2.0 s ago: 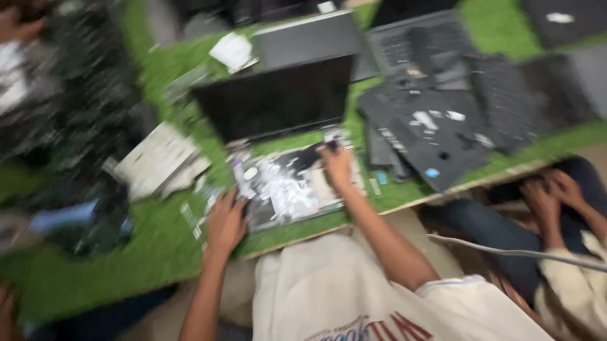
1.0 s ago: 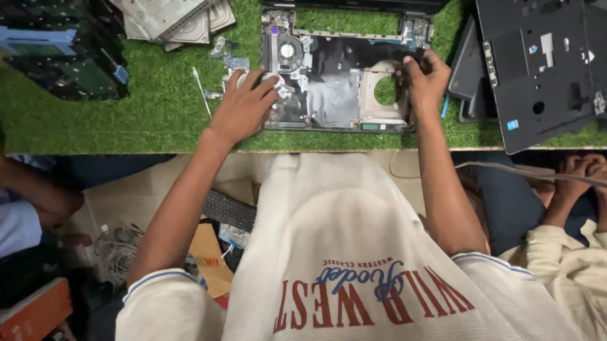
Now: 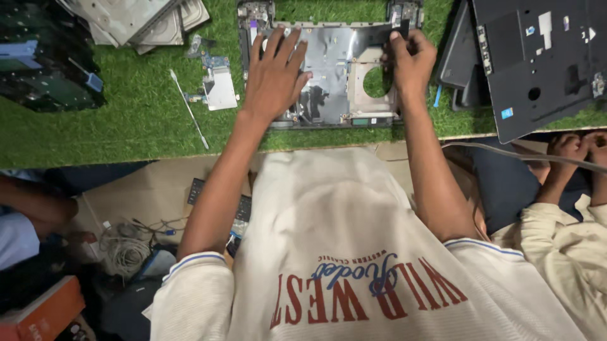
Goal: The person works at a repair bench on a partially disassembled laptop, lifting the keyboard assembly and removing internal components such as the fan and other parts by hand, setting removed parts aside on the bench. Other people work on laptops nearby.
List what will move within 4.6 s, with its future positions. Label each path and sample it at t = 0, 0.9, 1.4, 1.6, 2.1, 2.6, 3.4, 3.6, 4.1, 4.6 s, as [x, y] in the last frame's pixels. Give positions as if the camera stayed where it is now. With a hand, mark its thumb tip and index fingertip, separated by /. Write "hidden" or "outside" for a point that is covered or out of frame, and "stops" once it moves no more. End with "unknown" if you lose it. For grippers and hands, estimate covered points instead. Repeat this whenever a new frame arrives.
black screwdriver: [405, 32] [417, 58] [425, 74] stops
left hand: [308, 80]/[301, 51] [332, 82]/[328, 47] [330, 85]/[338, 55] [330, 87]/[339, 57] [336, 83]/[347, 54] [352, 87]/[360, 50] [375, 88]/[383, 48] [378, 86]/[387, 46] [374, 76]/[382, 43] [370, 88]/[366, 40]
right hand: [395, 35]/[393, 43] [392, 41]/[402, 45] [370, 66]/[380, 48] [338, 88]/[347, 54] [351, 83]/[360, 64] [377, 84]/[383, 68] [403, 68]/[412, 45] [402, 66]/[409, 41] [397, 67]/[399, 34] [392, 72]/[399, 41]

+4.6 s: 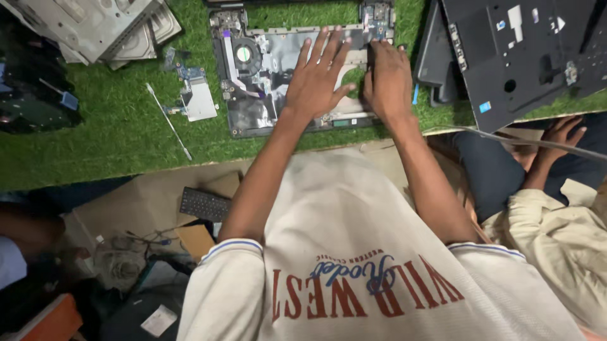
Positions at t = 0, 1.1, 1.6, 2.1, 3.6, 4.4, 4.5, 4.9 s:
left hand: [351, 88]/[344, 41] [289, 70]/[281, 37] [294, 70]/[282, 38] [297, 57]/[283, 39] [290, 125]/[288, 53] stops
right hand: [372, 71]/[376, 40] [296, 62]/[290, 36] [329, 60]/[328, 37] [306, 58]/[323, 10] [311, 125]/[315, 59] [314, 103]/[357, 37] [316, 102]/[355, 36] [309, 88]/[348, 23]

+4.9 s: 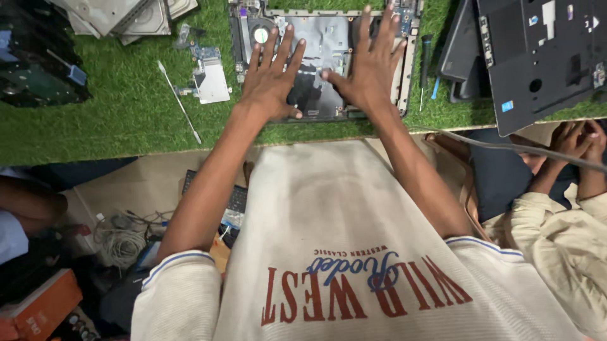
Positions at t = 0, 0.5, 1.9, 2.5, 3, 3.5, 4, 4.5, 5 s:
white ribbon cable with purple ends: [245, 33] [245, 33] [245, 33] [245, 33] [252, 49] [249, 43] [269, 69] [274, 71] [282, 68]
left hand: [298, 117]/[303, 38] [279, 118]/[289, 45] [256, 109]/[254, 82] [255, 103]/[257, 90] [276, 79]/[279, 71] [273, 70]/[276, 69] [272, 71]/[268, 58] [272, 69]/[269, 57] [278, 68]/[271, 57]
right hand: [323, 76]/[370, 9] [320, 72]/[363, 11] [263, 87]/[274, 12] [318, 105]/[329, 64] [319, 109]/[323, 71] [317, 109]/[321, 71] [296, 78]/[285, 69] [300, 76]/[286, 72] [304, 73]/[298, 64]

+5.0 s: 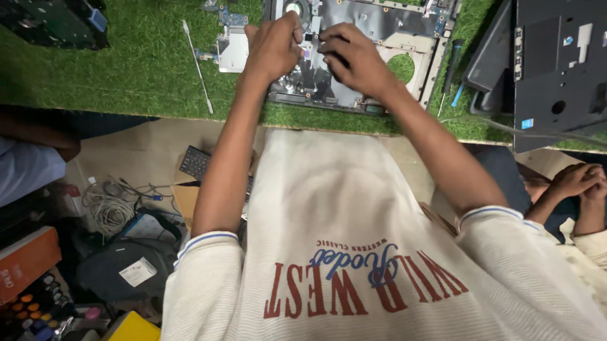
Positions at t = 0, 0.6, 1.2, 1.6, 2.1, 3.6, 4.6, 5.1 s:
left hand: [301, 52]/[296, 40] [300, 53]/[294, 35] [297, 51]/[298, 39] [300, 53]/[300, 41] [295, 62]/[298, 49] [295, 54]/[299, 53] [289, 59]/[296, 51] [291, 56]/[299, 48]
right hand: [327, 60]/[322, 50] [325, 65]/[319, 54] [329, 69]/[312, 56] [329, 72]/[312, 56] [328, 70]/[313, 55] [328, 69]/[316, 55] [328, 71]/[314, 57] [327, 75]/[306, 59]

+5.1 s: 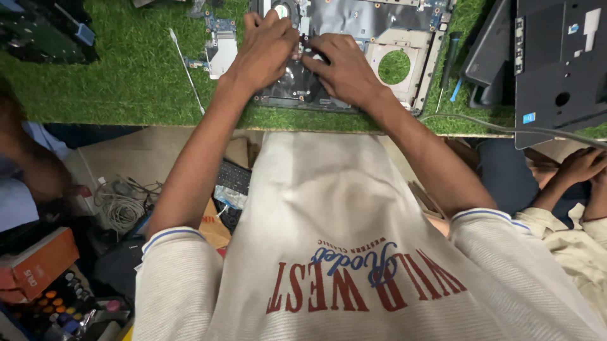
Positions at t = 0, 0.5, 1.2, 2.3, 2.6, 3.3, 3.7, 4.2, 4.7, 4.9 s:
white ribbon cable with purple ends: [295, 56] [274, 45] [270, 22] [280, 59] [280, 59] [280, 59] [280, 59] hidden hidden hidden
left hand: [284, 54]/[291, 46] [256, 44]/[249, 35] [278, 19]/[264, 4] [155, 96]/[151, 86] [145, 172]/[143, 164] [312, 211]/[305, 206] [293, 214]/[290, 208] [315, 228]/[312, 222] [285, 159]/[279, 148] [290, 168]/[286, 159]
right hand: [322, 72]/[300, 58] [314, 82]/[306, 63] [348, 66]/[346, 41] [354, 64]/[352, 42] [362, 59]/[362, 35] [352, 63]/[350, 41] [348, 64]/[344, 42] [344, 76]/[340, 45] [342, 82]/[341, 45] [345, 77]/[346, 41]

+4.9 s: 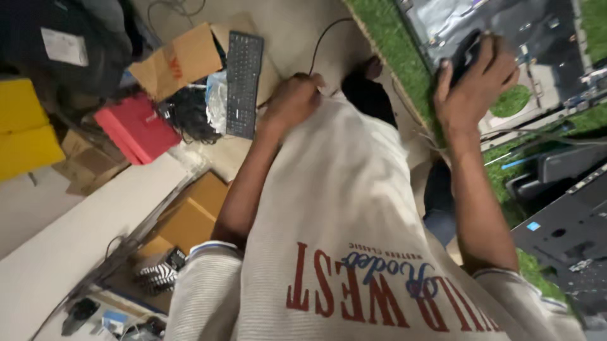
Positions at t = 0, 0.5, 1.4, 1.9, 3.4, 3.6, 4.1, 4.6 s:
left hand: [317, 93]/[322, 82] [266, 149]/[262, 145] [295, 177]/[294, 171] [285, 148]/[284, 142] outside outside outside outside
right hand: [445, 68]/[484, 39] [453, 63]/[491, 31] [464, 59]/[500, 30] [446, 65]/[479, 39] outside outside outside outside

